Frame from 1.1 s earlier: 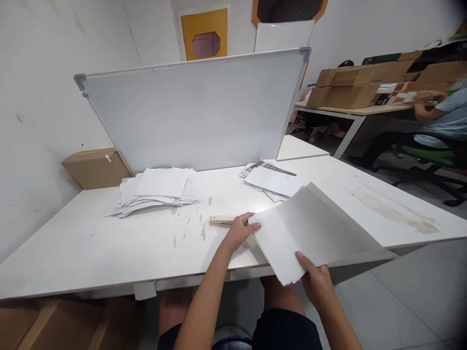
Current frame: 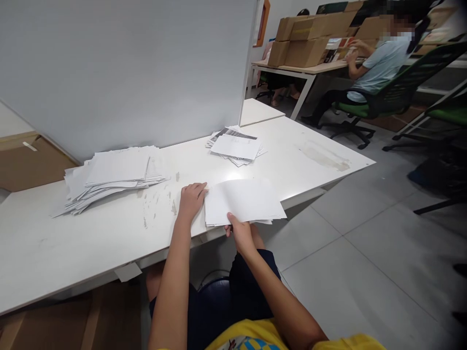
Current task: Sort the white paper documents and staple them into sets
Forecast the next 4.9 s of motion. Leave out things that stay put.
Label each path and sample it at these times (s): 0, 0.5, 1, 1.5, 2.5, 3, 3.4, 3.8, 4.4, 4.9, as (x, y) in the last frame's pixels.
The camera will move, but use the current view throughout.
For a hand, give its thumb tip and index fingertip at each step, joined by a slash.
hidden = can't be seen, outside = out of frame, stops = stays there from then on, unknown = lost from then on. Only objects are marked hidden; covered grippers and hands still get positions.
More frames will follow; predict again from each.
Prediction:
set of blank white sheets: (242, 201) (242, 202) (186, 160) (113, 171) (110, 167) stops
set of white sheets with dark stripe: (236, 146) (236, 146) (236, 146) (236, 146) (234, 140) (237, 139) (235, 143) (239, 140) (237, 181) (241, 180)
right hand: (227, 213)/(227, 217) (227, 213)/(227, 217) (167, 179)/(168, 194) (81, 176)/(80, 180) (241, 152)/(241, 155) (247, 147)/(245, 152) (239, 158)/(241, 156) (245, 149)/(245, 155) (246, 214)/(240, 206) (261, 165)/(259, 162)

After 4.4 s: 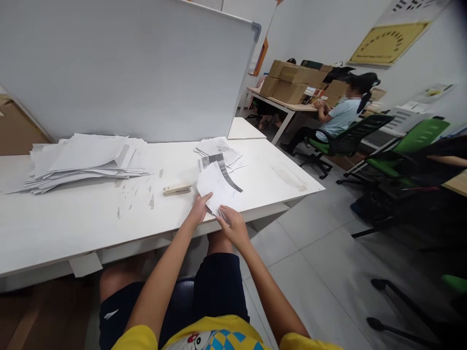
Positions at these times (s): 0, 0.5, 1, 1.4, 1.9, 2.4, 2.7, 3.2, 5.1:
cream stapler: (177, 191) (177, 191) (177, 191) (177, 191) (177, 191) (177, 191) (177, 191) (183, 187) (188, 194)
set of white sheets with dark stripe: (217, 184) (222, 183) (231, 183) (229, 180) (236, 181) (229, 177) (232, 201) (220, 202) (80, 156)
left hand: (216, 190)/(215, 186) (210, 188)/(207, 183) (214, 170)/(211, 163) (206, 186)/(199, 184) (209, 179)/(202, 174) (207, 176)/(204, 171) (212, 188)/(210, 181) (182, 188)/(180, 176) (186, 199)/(183, 183)
right hand: (221, 215)/(217, 208) (240, 174)/(239, 172) (239, 179)/(239, 174) (237, 181)/(234, 183) (239, 179)/(237, 176) (234, 182)/(233, 184) (236, 208)/(233, 210) (224, 213)/(225, 219) (73, 156)/(67, 156)

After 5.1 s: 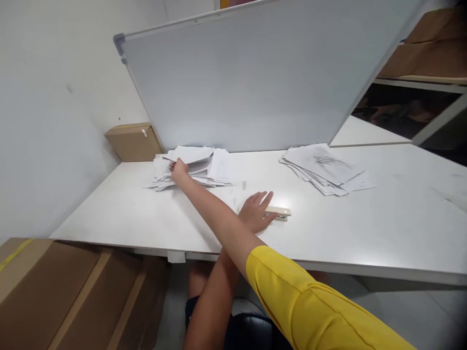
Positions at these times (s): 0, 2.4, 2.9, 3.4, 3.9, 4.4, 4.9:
set of white sheets with pencil sketch: (321, 164) (321, 164) (321, 164) (321, 164) (321, 164) (323, 153) (339, 157)
left hand: (278, 214)/(274, 193) (284, 210)/(283, 191) (285, 209)/(285, 189) (283, 208)/(283, 187) (279, 205)/(278, 186) (264, 191)/(261, 172) (297, 210)/(292, 199)

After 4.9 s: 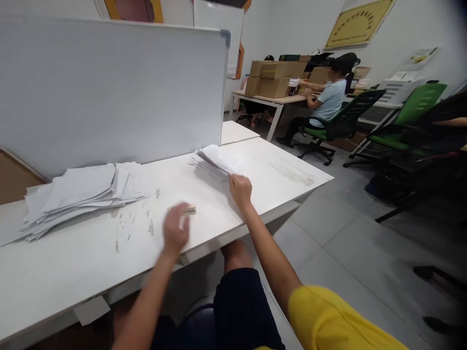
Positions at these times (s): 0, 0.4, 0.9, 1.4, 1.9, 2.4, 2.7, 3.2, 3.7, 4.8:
set of white sheets with pencil sketch: (219, 161) (225, 200) (227, 176) (229, 184) (232, 162) (230, 173) (230, 169) (231, 177) (235, 162) (245, 207)
left hand: (191, 212)/(190, 204) (214, 198)/(209, 191) (215, 182)/(206, 175) (215, 174)/(193, 163) (215, 167)/(201, 156) (217, 174)/(205, 167) (220, 180)/(207, 169) (221, 174)/(207, 163) (225, 162)/(214, 145) (194, 207)/(194, 198)
right hand: (231, 177)/(230, 181) (240, 223)/(238, 212) (244, 171)/(241, 161) (237, 175)/(235, 164) (247, 157)/(240, 152) (243, 176)/(236, 171) (248, 173)/(239, 166) (249, 174)/(243, 167) (250, 167)/(247, 160) (231, 220)/(231, 220)

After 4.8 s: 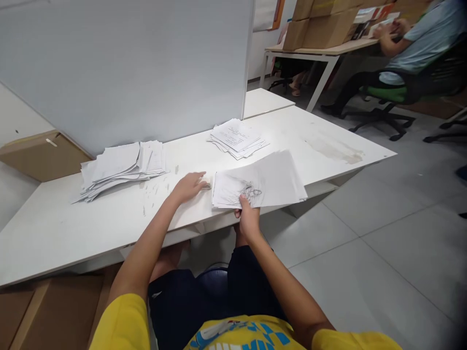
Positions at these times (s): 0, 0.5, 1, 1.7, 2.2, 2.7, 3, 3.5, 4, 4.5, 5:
cream stapler: (204, 183) (202, 183) (201, 184) (203, 184) (198, 187) (200, 187) (200, 188) (201, 184) (201, 185) (197, 185) (186, 188)
set of white sheets with pencil sketch: (257, 183) (243, 200) (243, 204) (236, 202) (257, 187) (111, 166) stops
set of white sheets with printed text: (236, 136) (236, 136) (236, 136) (236, 136) (236, 136) (236, 136) (236, 136) (236, 136) (231, 133) (232, 133) (227, 189)
left hand: (205, 182)/(206, 174) (206, 185)/(207, 178) (206, 184)/(208, 179) (207, 186)/(212, 180) (205, 187)/(208, 180) (208, 192)/(207, 182) (209, 192)/(209, 186) (206, 188)/(207, 182) (205, 186)/(205, 181) (200, 184)/(202, 179) (231, 194)/(227, 184)
right hand: (240, 195)/(241, 196) (230, 203)/(230, 213) (231, 210)/(231, 208) (224, 205)/(226, 213) (243, 193)/(249, 190) (106, 164)/(103, 168) (97, 169)/(97, 171) (188, 145)/(186, 142) (239, 149)/(241, 145) (245, 141)/(243, 145) (244, 224)/(236, 224)

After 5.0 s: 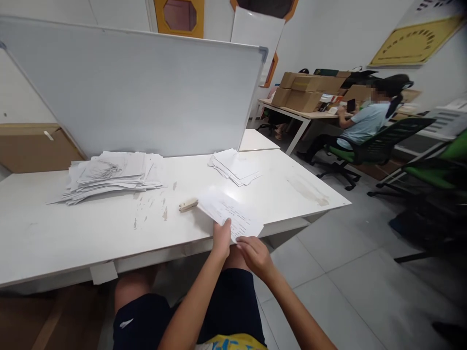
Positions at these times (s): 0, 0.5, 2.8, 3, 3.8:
cream stapler: (188, 205) (188, 205) (204, 213) stops
set of white sheets with printed text: (229, 213) (229, 180) (250, 212) (190, 161) (123, 170)
left hand: (229, 219)/(225, 208) (216, 190)/(201, 177) (202, 216)/(210, 204) unknown
right hand: (240, 250)/(232, 249) (243, 195)/(244, 184) (242, 222)/(246, 219) (175, 184)/(172, 188) (152, 264)/(149, 243)

